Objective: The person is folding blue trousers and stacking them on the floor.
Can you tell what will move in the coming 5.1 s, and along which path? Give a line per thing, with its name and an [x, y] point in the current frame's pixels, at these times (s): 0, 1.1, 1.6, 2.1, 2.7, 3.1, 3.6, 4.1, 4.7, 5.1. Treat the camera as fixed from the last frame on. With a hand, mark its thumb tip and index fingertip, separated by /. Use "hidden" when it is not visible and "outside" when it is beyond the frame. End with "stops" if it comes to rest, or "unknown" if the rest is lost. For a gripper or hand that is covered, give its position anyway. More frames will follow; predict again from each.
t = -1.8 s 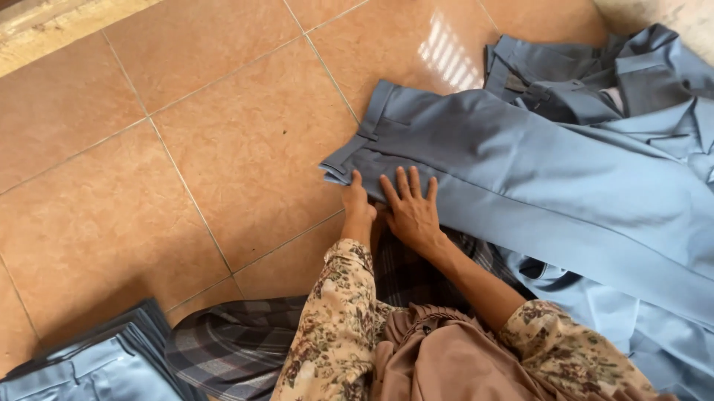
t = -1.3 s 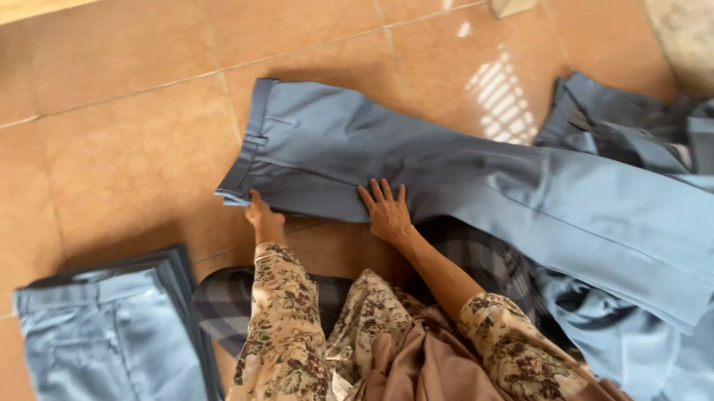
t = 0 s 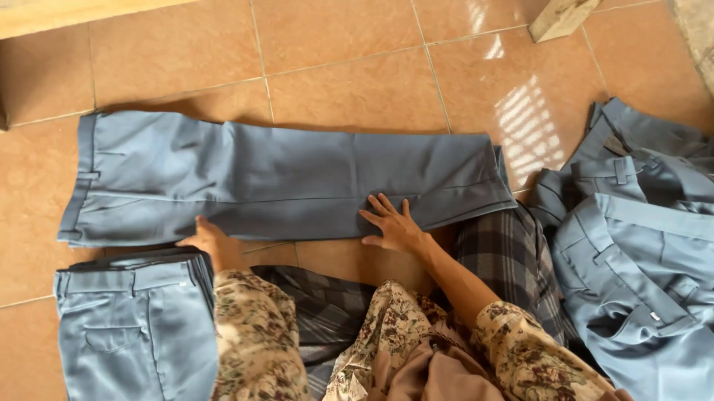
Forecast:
blue trousers: [284, 184] [292, 181] [286, 175] [321, 184] [303, 184] [300, 185] [335, 178] [360, 181] [356, 177] [364, 174]
left hand: [203, 210]/[185, 218] [362, 224]/[358, 221] [374, 235]/[363, 203] [444, 243]/[428, 223] [353, 226]/[348, 225] [303, 219]/[296, 221] [340, 217]/[341, 208] [424, 242]/[409, 242] [300, 217]/[277, 213] [319, 224]/[303, 226]
right hand: [365, 239]/[364, 212] [489, 170]/[503, 156] [495, 158]/[505, 157] [449, 115]/[451, 95] [436, 197]/[448, 179] [435, 204]/[453, 189] [470, 171]/[467, 162] [336, 179]/[351, 144] [377, 248]/[374, 215] [381, 254]/[378, 207]

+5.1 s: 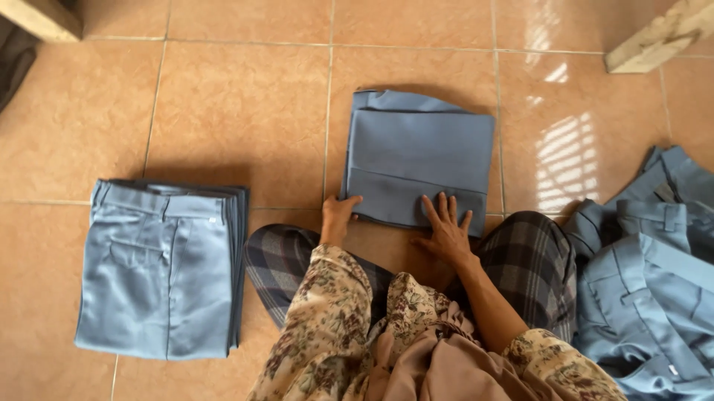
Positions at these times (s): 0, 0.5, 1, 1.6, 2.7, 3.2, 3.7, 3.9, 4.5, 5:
blue trousers: [421, 162] [336, 170] [396, 162] [391, 187] [164, 249] [171, 251] [158, 257] stops
left hand: [361, 198]/[343, 197] [346, 178]/[339, 156] [413, 221]/[412, 242] [388, 237]/[387, 236] [182, 324]/[161, 324] [186, 326]/[159, 337] [147, 275]/[119, 277] [196, 211]/[169, 205] [336, 153]/[316, 136] [470, 165]/[464, 145]
right hand: [415, 243]/[425, 197] [401, 237]/[396, 218] [423, 215]/[427, 220] [455, 174]/[458, 183] [223, 200]/[237, 192] [237, 208]/[251, 200] [224, 211]/[210, 182] [246, 197]/[235, 165] [362, 160]/[370, 129] [491, 167]/[515, 146]

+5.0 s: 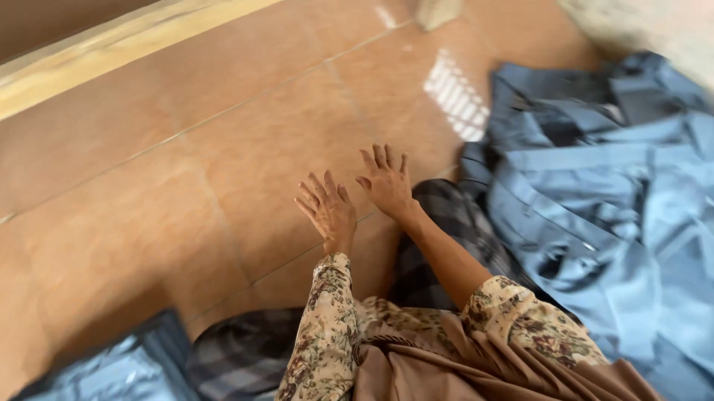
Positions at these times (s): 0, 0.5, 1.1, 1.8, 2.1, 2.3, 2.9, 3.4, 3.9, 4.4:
blue trousers: [608, 245] [608, 245] [667, 256] [696, 271] [706, 270] outside [634, 237] [583, 243] [526, 211] [417, 202]
left hand: [342, 187]/[327, 173] [532, 188]/[540, 168] [627, 243]/[620, 193] [586, 223]/[579, 212] [571, 223]/[571, 210] [546, 225]/[549, 219] [480, 139]/[475, 112] [380, 197]/[382, 205] [339, 145]/[334, 164] [179, 250]/[184, 255]
right hand: [358, 179]/[364, 151] [556, 171]/[561, 155] [633, 194]/[652, 174] outside outside [587, 246]/[594, 227] [536, 204]/[529, 197] [521, 212]/[506, 196] [444, 204]/[437, 188] [352, 231]/[333, 221]

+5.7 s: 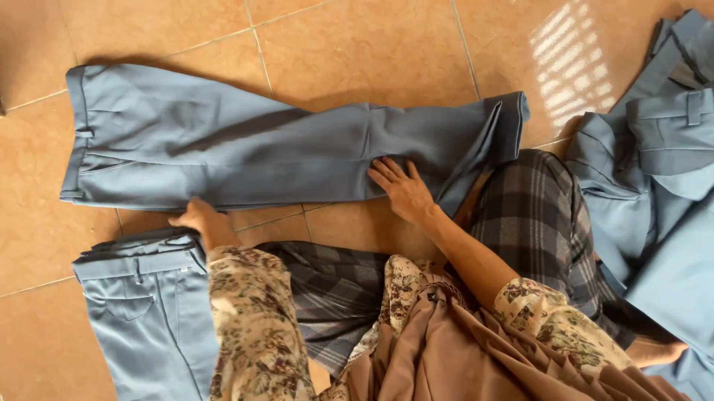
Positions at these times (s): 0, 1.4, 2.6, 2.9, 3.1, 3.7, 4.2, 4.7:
blue trousers: [290, 150] [293, 156] [285, 156] [290, 151] [291, 153] [287, 146] [309, 148] [307, 158]
left hand: [212, 209]/[189, 200] [306, 177]/[300, 173] [230, 151]/[233, 143] [302, 190]/[306, 181] [320, 202]/[319, 189] [330, 205]/[320, 192] [318, 211]/[311, 187] [328, 218]/[323, 183]
right hand: [394, 187]/[371, 169] [433, 155]/[436, 149] [497, 34]/outside [521, 117]/[527, 88] [516, 128]/[517, 114] [492, 117]/[509, 111] [553, 92]/[550, 76] [556, 124]/[552, 114]

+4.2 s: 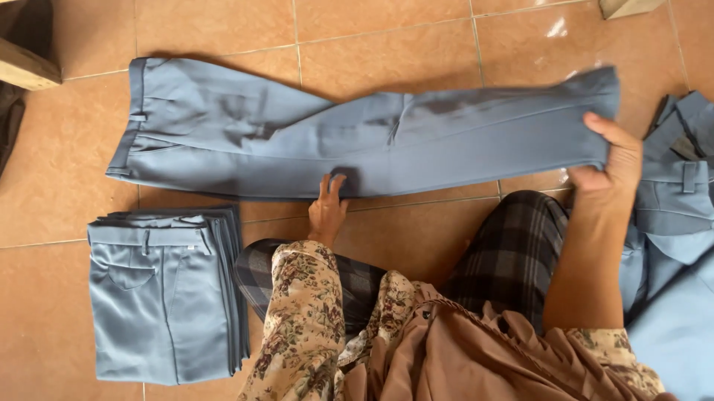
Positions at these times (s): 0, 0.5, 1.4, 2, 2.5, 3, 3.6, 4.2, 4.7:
blue trousers: [351, 139] [347, 149] [291, 146] [284, 148] [325, 148] [402, 157] [390, 165] [397, 164] [302, 194]
left hand: [342, 203]/[342, 179] [351, 212]/[353, 177] [384, 216]/[390, 215] [291, 190]/[279, 177] [339, 199]/[332, 178] [459, 256]/[449, 244] [382, 225]/[386, 225] [348, 201]/[326, 202] [301, 207]/[288, 189]
right hand: [587, 125]/[585, 111] [584, 157]/[581, 149] [429, 168]/[432, 154] [426, 193]/[436, 176] [462, 179]/[463, 162] [418, 144]/[425, 118] [385, 216]/[385, 187] [387, 244]/[389, 195] [377, 247]/[363, 213]

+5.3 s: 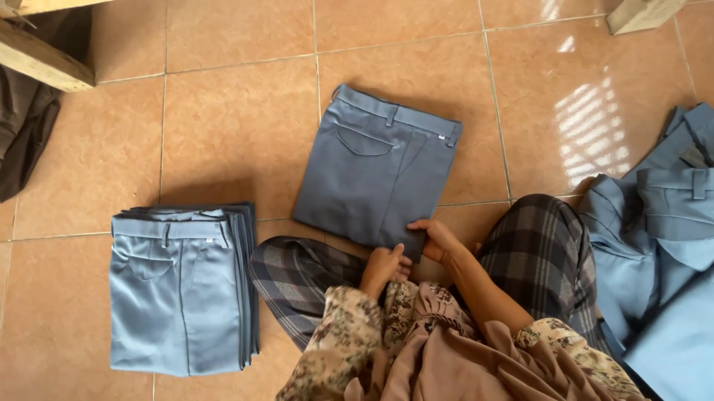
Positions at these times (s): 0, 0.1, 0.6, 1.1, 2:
blue trousers: [379, 173] [378, 171] [388, 190] [360, 170] [181, 286]
left hand: [404, 245]/[406, 262] [398, 240]/[394, 256] [390, 239]/[373, 236] [307, 229]/[304, 209] [195, 360]/[161, 376]
right hand: [410, 226]/[407, 223] [407, 220]/[409, 217] [432, 173]/[452, 176] [416, 108]/[417, 101] [237, 241]/[246, 219]

